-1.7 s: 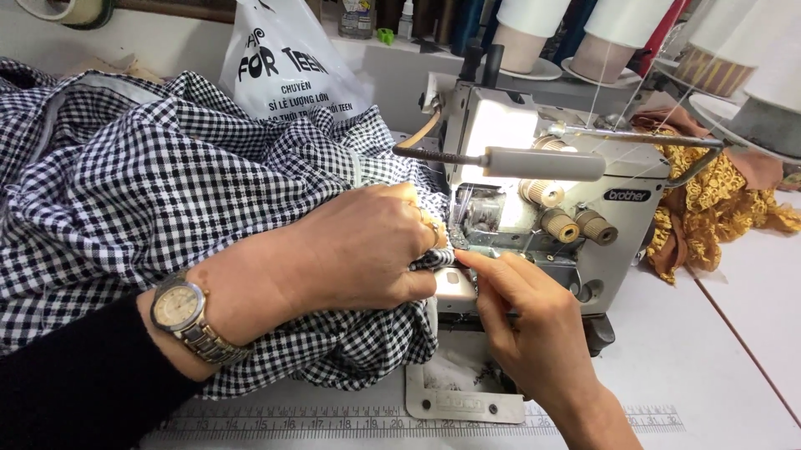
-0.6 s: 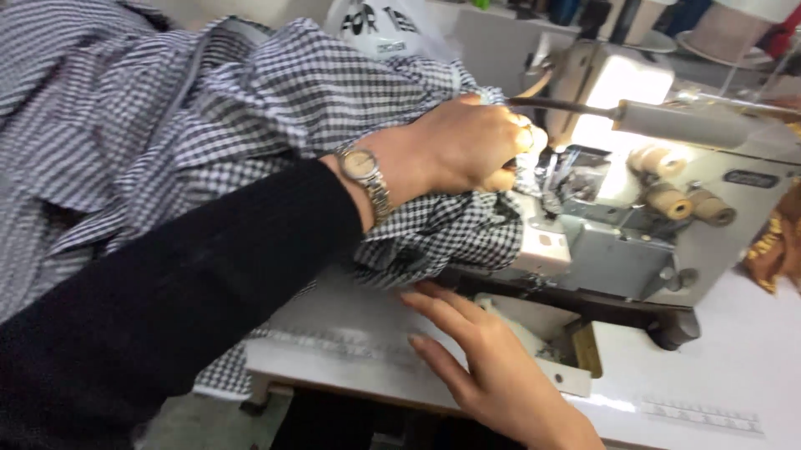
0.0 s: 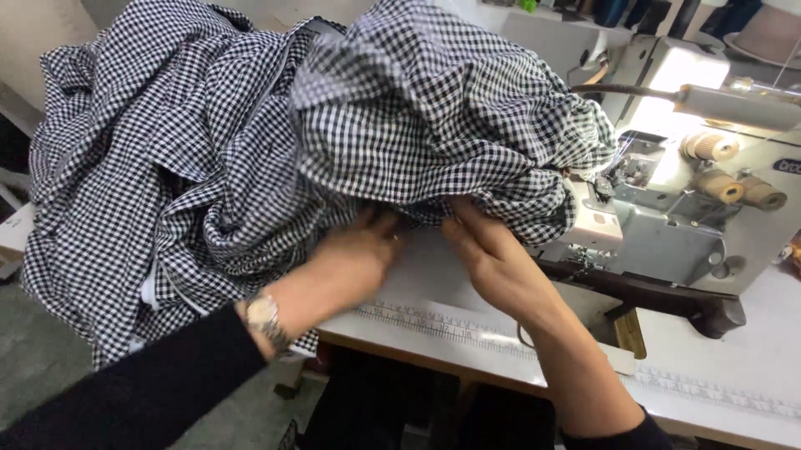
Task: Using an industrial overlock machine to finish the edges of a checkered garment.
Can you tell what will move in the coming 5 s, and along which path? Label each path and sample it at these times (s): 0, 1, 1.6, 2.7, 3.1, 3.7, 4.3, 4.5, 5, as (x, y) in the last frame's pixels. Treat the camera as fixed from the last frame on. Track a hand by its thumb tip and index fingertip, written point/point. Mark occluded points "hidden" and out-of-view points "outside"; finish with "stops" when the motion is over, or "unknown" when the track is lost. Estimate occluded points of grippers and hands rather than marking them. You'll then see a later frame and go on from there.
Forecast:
black-and-white checkered garment: (438, 125) (417, 92) (426, 49) (424, 66) (427, 65) (403, 75) (382, 94) (383, 100) (377, 103)
red and blue thread snips: hidden hidden hidden (676, 210) (658, 209) (656, 204) (620, 175) (597, 153) (590, 141)
left hand: (377, 256)/(398, 250) (361, 166)/(371, 133) (546, 186)/(525, 190) (569, 158)/(571, 144) (554, 140)/(545, 124) (556, 126)/(555, 111) (538, 130)/(524, 81) (545, 138)/(530, 71) (546, 137)/(529, 76)
right hand: (451, 222)/(430, 194) (356, 207)/(361, 206) (440, 295)/(428, 277) (682, 221)/(655, 192) (673, 214)/(648, 198) (652, 211)/(645, 188) (613, 179)/(635, 160) (596, 166)/(631, 141) (588, 152)/(612, 146)

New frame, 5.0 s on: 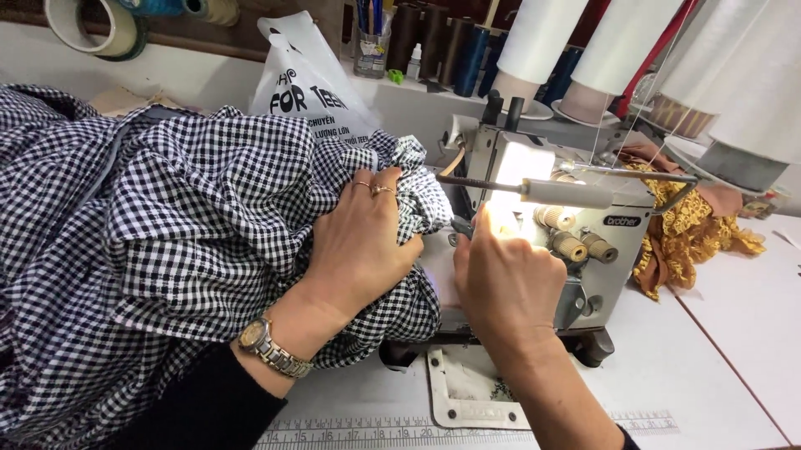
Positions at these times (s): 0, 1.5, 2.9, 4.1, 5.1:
black-and-white checkered garment: (225, 219) (262, 295) (266, 392) (256, 368) (247, 313)
red and blue thread snips: (462, 226) (659, 381) stops
left hand: (419, 236)/(393, 174) (261, 431)/(264, 408) outside (123, 433)/(150, 378) (294, 427)/(301, 384)
right hand: (461, 242)/(481, 231) (524, 378)/(497, 360) (452, 343)/(471, 340) outside (383, 406)/(388, 428)

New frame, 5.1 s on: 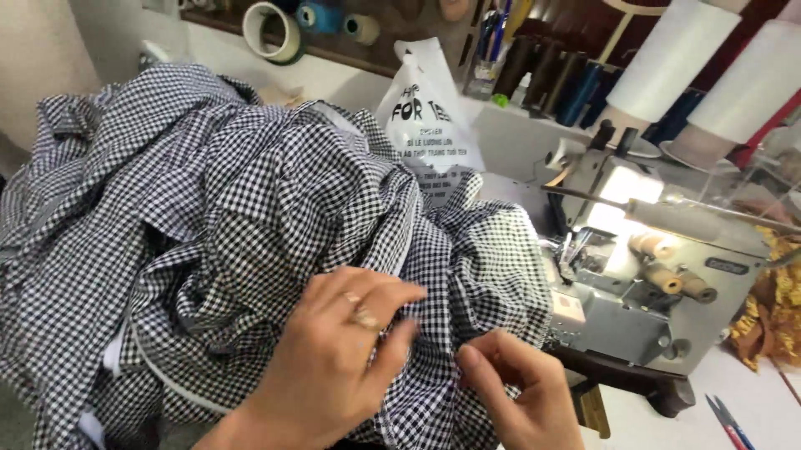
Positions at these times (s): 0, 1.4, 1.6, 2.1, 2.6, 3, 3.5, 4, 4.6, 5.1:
black-and-white checkered garment: (376, 250) (345, 282) (332, 278) (318, 290) (318, 254) (329, 265) (322, 281) (345, 310) (368, 318) (409, 312)
left hand: (413, 324)/(422, 296) (247, 231)/(289, 230) (220, 210)/(267, 213) (192, 274)/(232, 282) (389, 395)/(410, 260) (347, 319)/(376, 301) (345, 334)/(373, 307) (364, 377)/(400, 344) (529, 447)/(528, 426) (560, 413)/(541, 404)
right hand: (462, 352)/(462, 374) (446, 420)/(433, 427) outside (465, 307)/(437, 303) (244, 430)/(233, 392) outside (483, 446)/(467, 430) (516, 420)/(513, 440) (548, 416)/(550, 428) (752, 448)/(742, 439)

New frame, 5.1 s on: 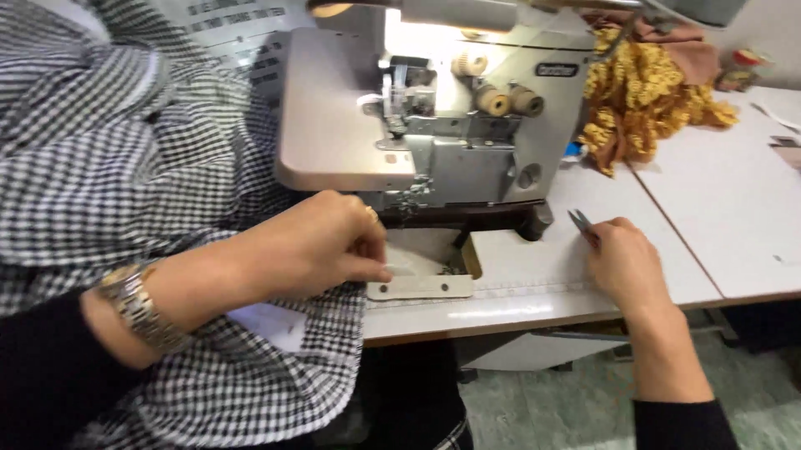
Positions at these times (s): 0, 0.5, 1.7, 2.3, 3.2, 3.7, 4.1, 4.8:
black-and-white checkered garment: (175, 231) (134, 234) (125, 231) (134, 224) (126, 255) (61, 260) (13, 233) (3, 243)
red and blue thread snips: (588, 233) (493, 272) (395, 288) (489, 275) (594, 237) (567, 254) stops
left hand: (392, 282)/(373, 279) (384, 255)/(373, 262) (384, 257)/(375, 265) (398, 246)/(393, 255) (307, 407)/(333, 359) outside outside outside
right hand: (595, 246)/(590, 242) (509, 291)/(482, 246) (390, 288)/(396, 305) (476, 282)/(464, 273) (594, 214)/(592, 205) (338, 281)/(318, 252) (178, 248)/(183, 209) (128, 243)/(132, 238)

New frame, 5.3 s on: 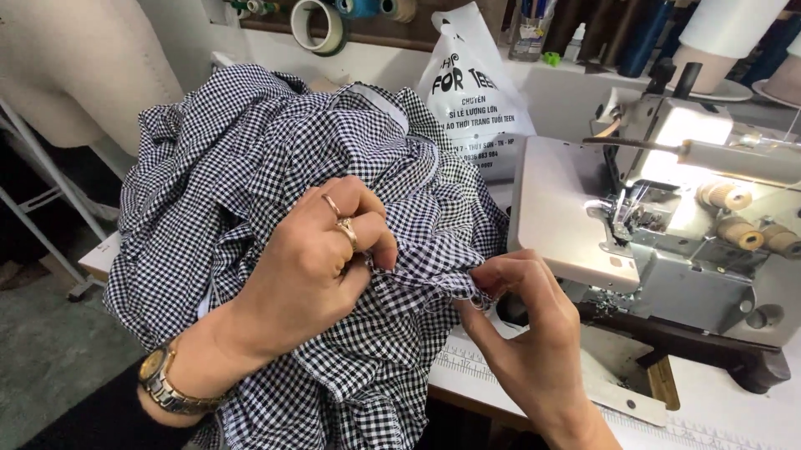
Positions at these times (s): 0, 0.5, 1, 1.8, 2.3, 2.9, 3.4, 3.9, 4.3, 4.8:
black-and-white checkered garment: (382, 269) (382, 276) (384, 278) (328, 267) (362, 232) (369, 271) (342, 277) (361, 264) (386, 259) (384, 234)
left hand: (361, 247)/(382, 260) (375, 252)/(393, 246) (383, 253)/(395, 248) (311, 73)/(298, 71) (334, 11)/(321, 9) (356, 70)/(346, 65) unknown
right hand: (458, 299)/(480, 281) (461, 290)/(468, 276) (464, 292)/(470, 281) (420, 308)/(443, 316) (478, 261)/(440, 243) (490, 286)/(473, 278) (436, 363)/(422, 362) (417, 99)/(419, 131) (496, 145)/(486, 154) (448, 279)/(446, 254)

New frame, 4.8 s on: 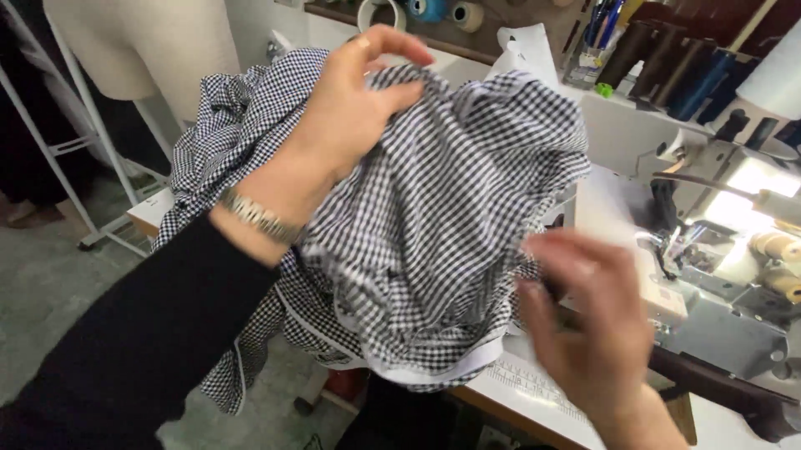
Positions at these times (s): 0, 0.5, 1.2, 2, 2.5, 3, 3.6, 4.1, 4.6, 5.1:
black-and-white checkered garment: (432, 225) (442, 212) (450, 238) (479, 257) (423, 173) (536, 305) (524, 298) (534, 307) (553, 305) (566, 311)
left hand: (422, 89)/(425, 63) (446, 96)/(452, 78) (364, 193)/(363, 172) (397, 280)/(399, 265) (491, 25)/(499, 34) (665, 276)/(660, 281) (641, 254)/(645, 252) (653, 275)/(652, 265) (660, 283)/(651, 273) (661, 285)/(675, 280)
right hand: (524, 269)/(535, 244) (482, 261)/(479, 251) (542, 207)/(539, 205) (602, 211)/(603, 216) (376, 256)/(377, 207) (667, 396)/(643, 382) (622, 331)/(625, 309) (636, 302)/(632, 311) (680, 308)/(680, 295) (684, 321)/(690, 279)

